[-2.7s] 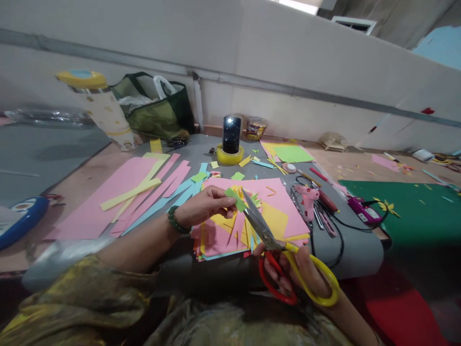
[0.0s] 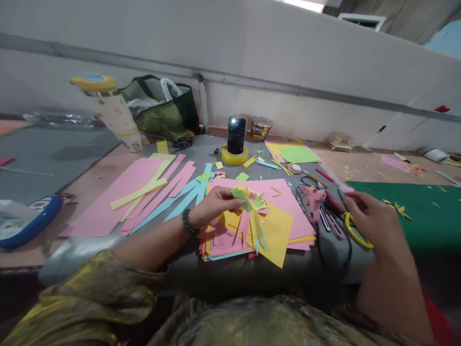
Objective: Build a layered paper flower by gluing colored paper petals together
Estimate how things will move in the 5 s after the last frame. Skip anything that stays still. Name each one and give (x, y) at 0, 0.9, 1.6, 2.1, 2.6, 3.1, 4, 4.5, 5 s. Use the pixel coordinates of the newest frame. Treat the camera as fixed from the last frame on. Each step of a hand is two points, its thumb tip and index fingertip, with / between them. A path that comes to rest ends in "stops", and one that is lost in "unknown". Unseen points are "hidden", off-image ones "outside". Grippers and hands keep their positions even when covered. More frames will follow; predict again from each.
pink glue gun: (313, 198) (313, 198) (313, 198) (313, 198) (313, 198) (330, 192) (318, 214) (308, 231) (324, 227)
green fringed paper petal: (249, 205) hidden (261, 213) (274, 231) (271, 230) stops
small green paper strip: (238, 194) (213, 170) (223, 185) stops
left hand: (252, 205)/(246, 207) (226, 173)/(221, 181) (255, 223)/(263, 220) (270, 240)/(277, 242) (263, 234)/(271, 235) (258, 232)/(257, 237) stops
right hand: (329, 194)/(327, 199) (262, 178)/(264, 181) (270, 212)/(268, 214) (279, 233)/(275, 231) (295, 222)/(288, 216) (320, 200)/(321, 207) unknown

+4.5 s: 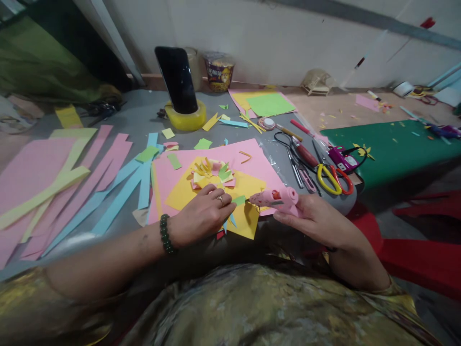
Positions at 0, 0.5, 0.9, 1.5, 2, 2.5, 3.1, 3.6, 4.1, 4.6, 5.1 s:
pink glue gun: (278, 200) (294, 197) (304, 153) (293, 159) stops
green fringed paper petal: (239, 200) (240, 200) (241, 202) (236, 187) (227, 196) (220, 188) (226, 188) (226, 189) (227, 191) (221, 200) (225, 176)
left hand: (229, 207)/(230, 210) (229, 207)/(230, 211) (228, 206)/(237, 206) (216, 199)/(229, 194) (226, 193)/(225, 196) (226, 189)/(221, 195) (228, 193)/(224, 201) (229, 194)/(226, 202) (229, 196)/(223, 193) (222, 202)/(217, 202) (193, 161)/(187, 158)
right hand: (269, 211)/(293, 222) (289, 208)/(274, 201) (289, 157)/(294, 171) (239, 208)/(237, 216) (223, 200)/(234, 213) (230, 196)/(220, 200) (220, 193)/(231, 194) (219, 195)/(232, 195) (219, 194)/(232, 193) (216, 206)/(224, 200) (225, 177)/(236, 175)

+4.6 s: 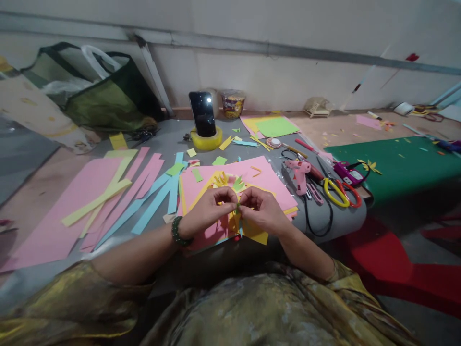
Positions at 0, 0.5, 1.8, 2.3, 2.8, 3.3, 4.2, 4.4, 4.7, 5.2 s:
pink glue gun: (298, 172) (298, 172) (298, 172) (298, 172) (298, 172) (298, 172) (319, 165) (274, 189) (261, 196) (261, 194)
green fringed paper petal: (238, 206) (243, 185) (235, 193) (234, 196) (246, 186) (241, 204) (238, 203) stops
left hand: (239, 207)/(235, 207) (219, 173)/(214, 171) (238, 195)/(231, 194) (236, 193)/(229, 198) (221, 181)/(223, 180) (247, 207)/(238, 207) (231, 226)/(227, 230) (229, 226)/(228, 230) (229, 226)/(230, 227) (229, 225)/(231, 226)
right hand: (234, 210)/(240, 206) (243, 185)/(252, 184) (235, 195)/(240, 195) (237, 200)/(239, 205) (251, 187)/(251, 193) (242, 212)/(233, 215) (297, 179)/(305, 186) (268, 202)/(266, 198) (256, 206)/(249, 203) (254, 203)/(261, 209)

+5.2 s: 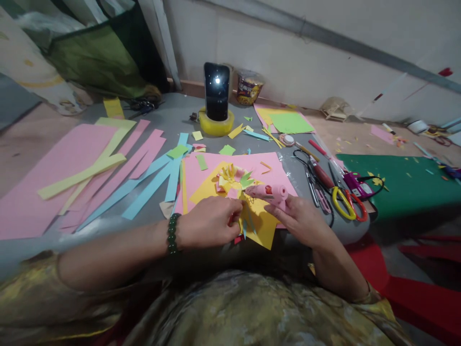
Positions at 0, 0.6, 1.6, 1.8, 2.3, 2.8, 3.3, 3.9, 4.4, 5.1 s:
pink glue gun: (271, 195) (270, 195) (273, 193) (275, 189) (271, 193) (270, 189) (259, 187) (341, 163) (311, 171) (309, 173)
green fringed paper petal: (241, 198) (242, 198) (241, 198) (242, 198) (243, 198) (243, 199) (244, 199) (245, 201) (250, 187) (249, 188)
left hand: (232, 223)/(233, 225) (233, 223)/(235, 224) (233, 222)/(235, 225) (232, 224)/(234, 225) (233, 223)/(234, 225) (232, 223)/(237, 225) (232, 222)/(230, 226) (236, 219)/(235, 222) (251, 195)/(239, 193) (253, 191)/(243, 193)
right hand: (262, 203)/(267, 210) (263, 203)/(273, 214) (264, 204)/(273, 212) (264, 201)/(272, 208) (265, 204)/(273, 212) (263, 200)/(273, 209) (255, 199)/(266, 205) (322, 175)/(306, 183) (303, 178)/(304, 189) (256, 198)/(256, 205)

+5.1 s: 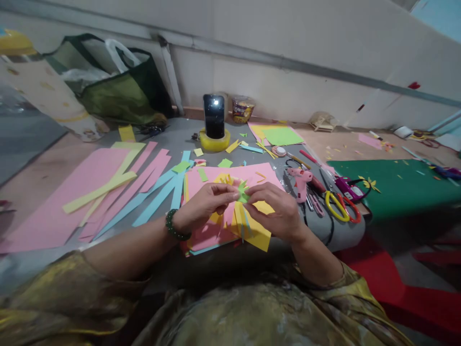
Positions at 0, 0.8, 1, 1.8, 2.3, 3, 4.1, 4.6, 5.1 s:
left hand: (245, 196)/(239, 199) (228, 218)/(228, 221) (228, 219)/(228, 221) (227, 218)/(229, 221) (227, 217)/(230, 219) (227, 217)/(229, 220) (226, 217)/(229, 219) (226, 217)/(228, 220) (226, 209)/(231, 212)
right hand: (249, 201)/(249, 207) (244, 199)/(244, 207) (244, 200)/(245, 207) (247, 197)/(244, 202) stops

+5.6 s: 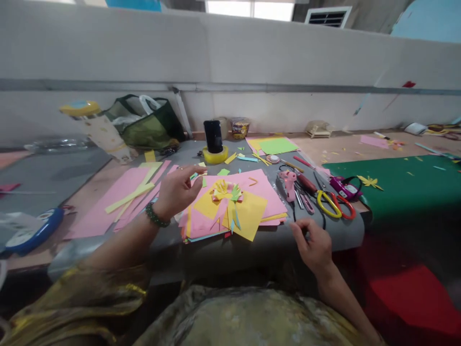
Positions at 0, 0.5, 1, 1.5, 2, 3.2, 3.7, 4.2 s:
layered paper flower: (227, 195) (227, 195) (230, 194) (232, 194) (205, 190) (205, 189) (195, 185) (196, 186)
green fringed paper petal: (235, 195) (235, 195) (235, 195) (239, 196) (213, 194) (214, 194) (204, 192) (205, 191)
left hand: (200, 177)/(206, 174) (188, 216)/(182, 203) (225, 198)/(215, 184) (223, 199)/(218, 195) (198, 192)/(198, 189) (201, 192)/(203, 185) (190, 187)/(194, 182) (192, 186)/(194, 182)
right hand: (294, 222)/(295, 233) (291, 240)/(285, 237) (261, 216)/(258, 211) (243, 203)/(252, 196) (290, 191)/(295, 199) (255, 182)/(251, 184) (254, 146)/(255, 144) (237, 146)/(244, 147)

